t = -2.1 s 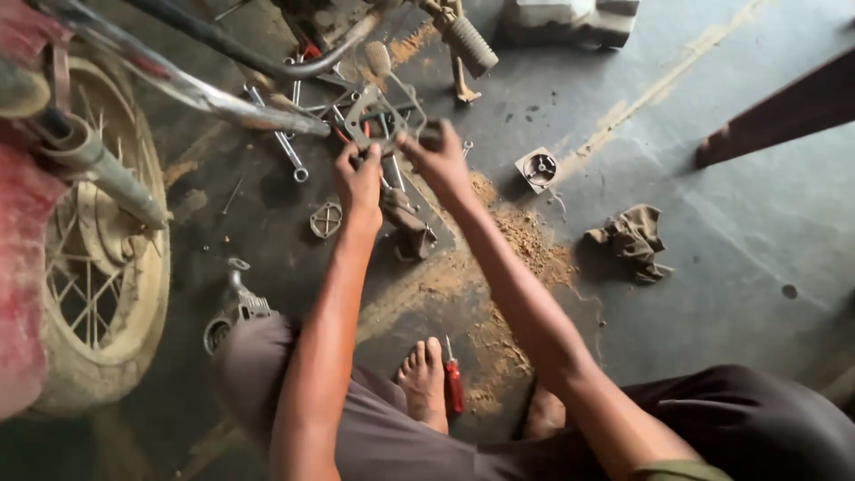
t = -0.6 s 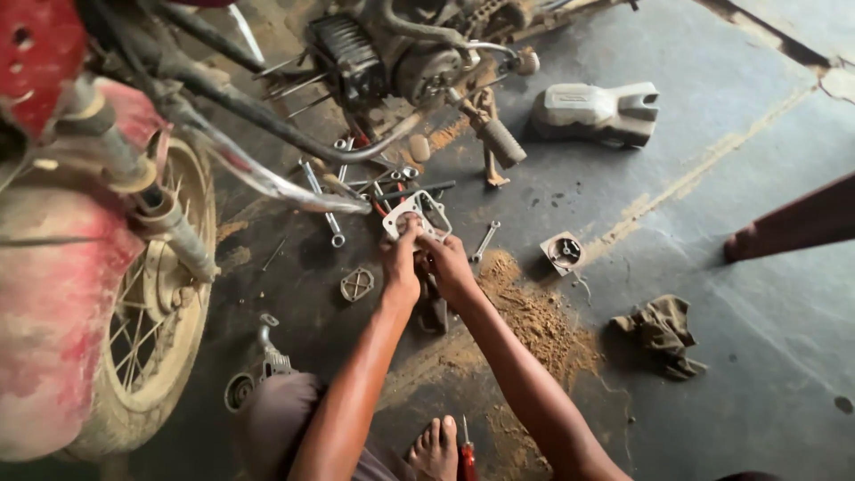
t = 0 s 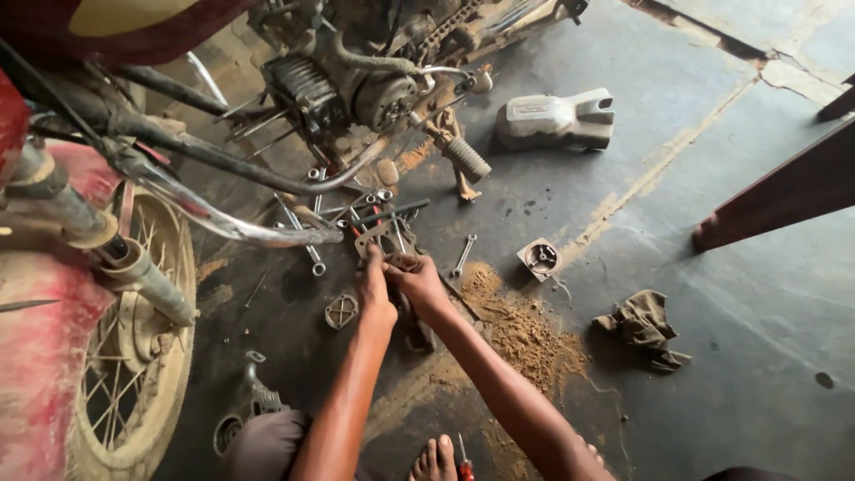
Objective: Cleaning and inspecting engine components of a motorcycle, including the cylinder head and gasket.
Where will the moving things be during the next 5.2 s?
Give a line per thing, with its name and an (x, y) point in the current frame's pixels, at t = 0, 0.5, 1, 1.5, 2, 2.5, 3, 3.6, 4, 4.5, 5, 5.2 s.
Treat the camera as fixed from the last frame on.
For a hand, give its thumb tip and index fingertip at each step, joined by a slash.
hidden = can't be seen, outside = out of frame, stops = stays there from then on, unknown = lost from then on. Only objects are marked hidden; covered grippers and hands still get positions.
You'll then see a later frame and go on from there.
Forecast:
flat metal cylinder gasket: (385, 240) (391, 243) (393, 256) (409, 233) (400, 234) (412, 232) (411, 231) (412, 237) (418, 241) (407, 250) (410, 248) (401, 247)
dark grey-brown rag: (418, 327) (418, 327) (374, 270) (375, 249) (382, 273) (388, 271) (390, 262) (372, 261) (389, 250) (398, 247) (385, 242) (382, 240)
left hand: (367, 249)/(379, 253) (368, 249)/(381, 244) (367, 249)/(381, 248) (348, 236)/(367, 225) (391, 249)/(393, 250) (374, 244)/(381, 243) (404, 256)/(393, 246) (391, 249)/(377, 244) (367, 231)/(394, 234) (385, 242)/(380, 257) (398, 249)/(389, 236) (378, 238)/(385, 226)
right hand: (380, 267)/(374, 264) (386, 259)/(383, 259) (389, 258)/(383, 249) (411, 244)/(414, 239) (400, 259)/(400, 260) (424, 252)/(420, 247) (418, 249)/(419, 246) (413, 255)/(419, 260) (419, 256)/(422, 257) (412, 250)/(418, 223) (412, 249)/(420, 208) (414, 242)/(422, 211)

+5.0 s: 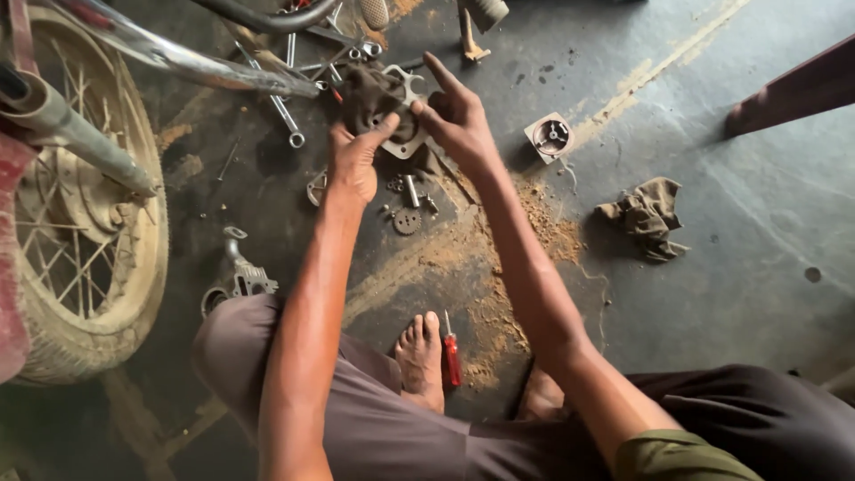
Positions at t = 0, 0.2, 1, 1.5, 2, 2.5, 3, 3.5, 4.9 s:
flat metal cylinder gasket: (403, 118) (392, 115) (398, 150) (422, 144) (422, 95) (430, 93) (397, 75) (406, 56) (375, 64)
dark grey-brown rag: (370, 99) (362, 94) (389, 120) (386, 124) (376, 119) (412, 127) (379, 111) (383, 117) (362, 108)
left hand: (389, 119)/(377, 101) (364, 102)/(372, 87) (381, 108)/(378, 91) (368, 110)/(359, 98) (334, 115)/(340, 103) (395, 130)/(390, 89) (366, 104)/(354, 82) (359, 124)/(349, 122) (377, 117)/(369, 101)
right hand: (405, 119)/(418, 64) (408, 109)/(419, 69) (408, 119)/(405, 110) (421, 102)/(418, 102) (449, 78)/(444, 80) (456, 71)/(454, 66) (412, 105)/(411, 90) (421, 90)/(404, 77) (394, 110)/(377, 105)

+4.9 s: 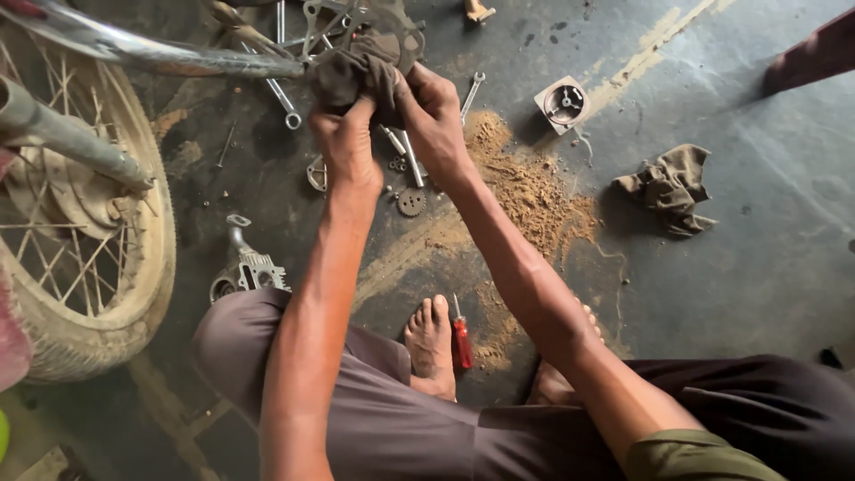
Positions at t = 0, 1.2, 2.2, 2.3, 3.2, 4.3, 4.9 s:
flat metal cylinder gasket: (367, 24) (384, 43) (385, 42) (383, 44) (385, 41) (361, 26) (420, 14)
dark grey-brown rag: (358, 75) (315, 66) (291, 63) (286, 60) (307, 54) (318, 59) (328, 55)
left hand: (374, 84)/(365, 67) (336, 62)/(294, 38) (319, 67)/(282, 43) (311, 67)/(271, 44) (327, 73)/(280, 48) (352, 86)/(321, 55) (368, 78)/(294, 22)
right hand: (392, 75)/(374, 70) (376, 87)/(359, 75) (363, 89)/(354, 86) (359, 92)/(350, 86) (371, 75)/(352, 72) (408, 45)/(385, 44) (415, 23)/outside

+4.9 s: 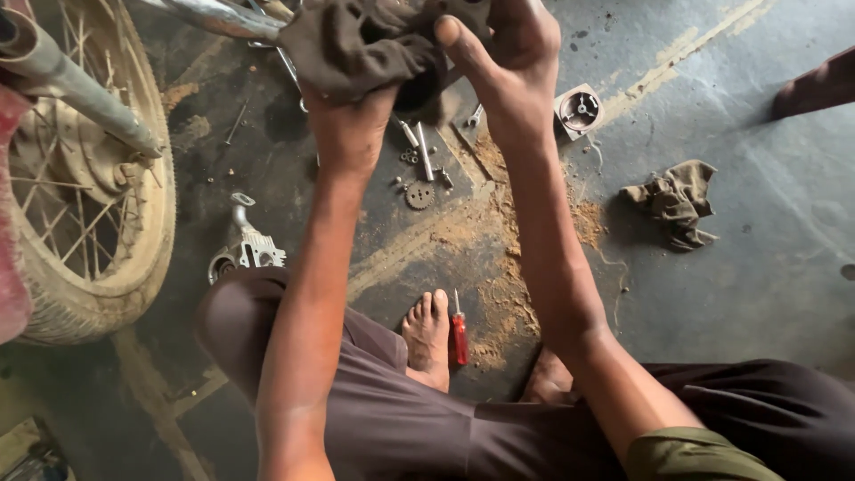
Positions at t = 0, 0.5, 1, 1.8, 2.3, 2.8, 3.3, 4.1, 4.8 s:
flat metal cylinder gasket: (461, 20) (458, 47) (468, 37) (477, 37) (461, 53) (477, 46) (450, 56) (494, 51) (463, 63)
dark grey-brown rag: (363, 51) (354, 55) (351, 53) (370, 60) (351, 66) (373, 60) (333, 57) (354, 58) (343, 71)
left hand: (400, 76)/(335, 17) (404, 78)/(339, 12) (400, 72)/(348, 21) (391, 67)/(360, 28) (355, 45)/(315, 15) (404, 77)/(373, 31) (371, 62)/(307, 14) (329, 51)/(317, 24) (381, 80)/(353, 49)
right hand: (456, 28)/outside (451, 22)/(448, 8) (441, 34)/(446, 12) (464, 26)/(478, 8) (442, 41)/(449, 26) (466, 25)/(486, 23) (439, 43)/(453, 41) (494, 28)/(516, 24) (452, 51)/(465, 49)

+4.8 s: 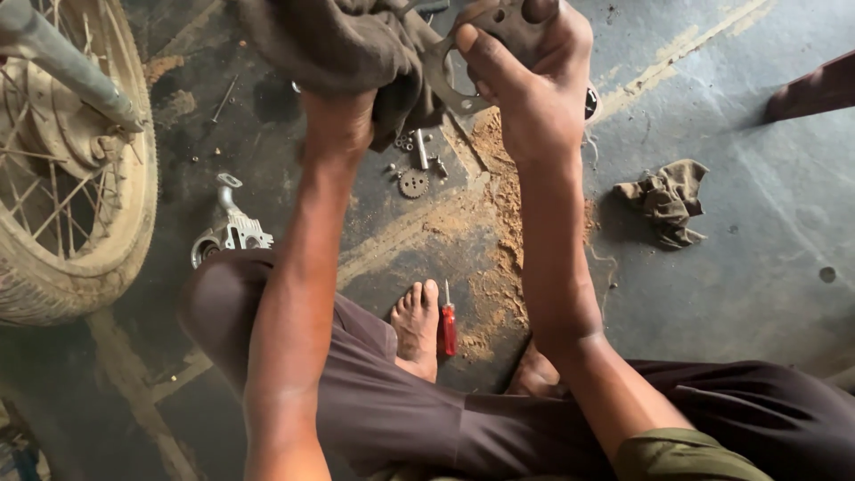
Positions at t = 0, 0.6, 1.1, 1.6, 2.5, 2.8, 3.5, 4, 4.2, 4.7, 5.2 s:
flat metal cylinder gasket: (478, 48) (493, 40) (483, 55) (475, 59) (480, 65) (481, 70) (522, 57) (498, 74) (484, 84) (463, 92) (494, 75)
dark grey-brown rag: (347, 51) (353, 49) (347, 56) (345, 56) (340, 51) (341, 60) (375, 63) (375, 64) (370, 65) (368, 60) (380, 68)
left hand: (386, 63)/(358, 28) (377, 66)/(388, 57) (374, 67)/(373, 51) (379, 70)/(369, 43) (381, 66)/(382, 36) (389, 78)/(369, 41) (381, 80)/(360, 42) (376, 90)/(357, 53) (380, 91)/(355, 48) (386, 87)/(359, 35) (392, 86)/(379, 51)
right hand: (468, 34)/(481, 33) (493, 16)/(517, 13) (463, 41)/(476, 42) (440, 66)/(451, 40) (470, 52)/(493, 39) (460, 71)/(472, 58) (500, 56)/(534, 44) (480, 85)/(488, 47) (465, 101)/(467, 77) (451, 116)/(445, 86) (473, 87)/(478, 56)

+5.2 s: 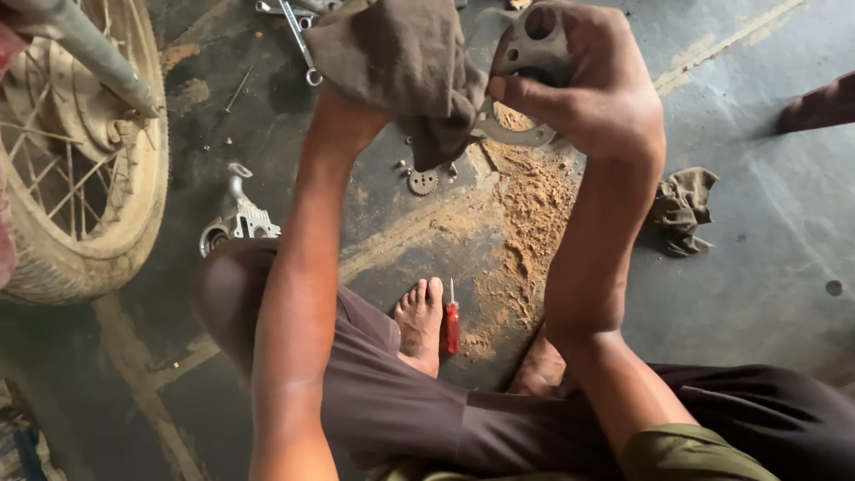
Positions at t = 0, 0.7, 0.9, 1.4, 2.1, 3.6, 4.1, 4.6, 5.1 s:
flat metal cylinder gasket: (518, 73) (480, 108) (475, 123) (498, 104) (607, 53) (503, 58) (502, 60) (490, 51) (503, 27)
dark grey-brown rag: (398, 64) (384, 66) (393, 67) (387, 64) (418, 93) (405, 59) (412, 59) (407, 57) (422, 62)
left hand: (409, 82)/(398, 46) (406, 94)/(374, 33) (408, 110)/(383, 38) (417, 106)/(395, 45) (431, 115)/(421, 73) (435, 86)/(426, 59) (440, 86)/(440, 59) (422, 75)/(428, 67) (441, 76)/(442, 63)
right hand: (496, 85)/(503, 54) (465, 125)/(461, 92) (454, 141)/(439, 93) (478, 112)/(475, 88) (600, 13)/outside outside outside outside outside/(517, 8)

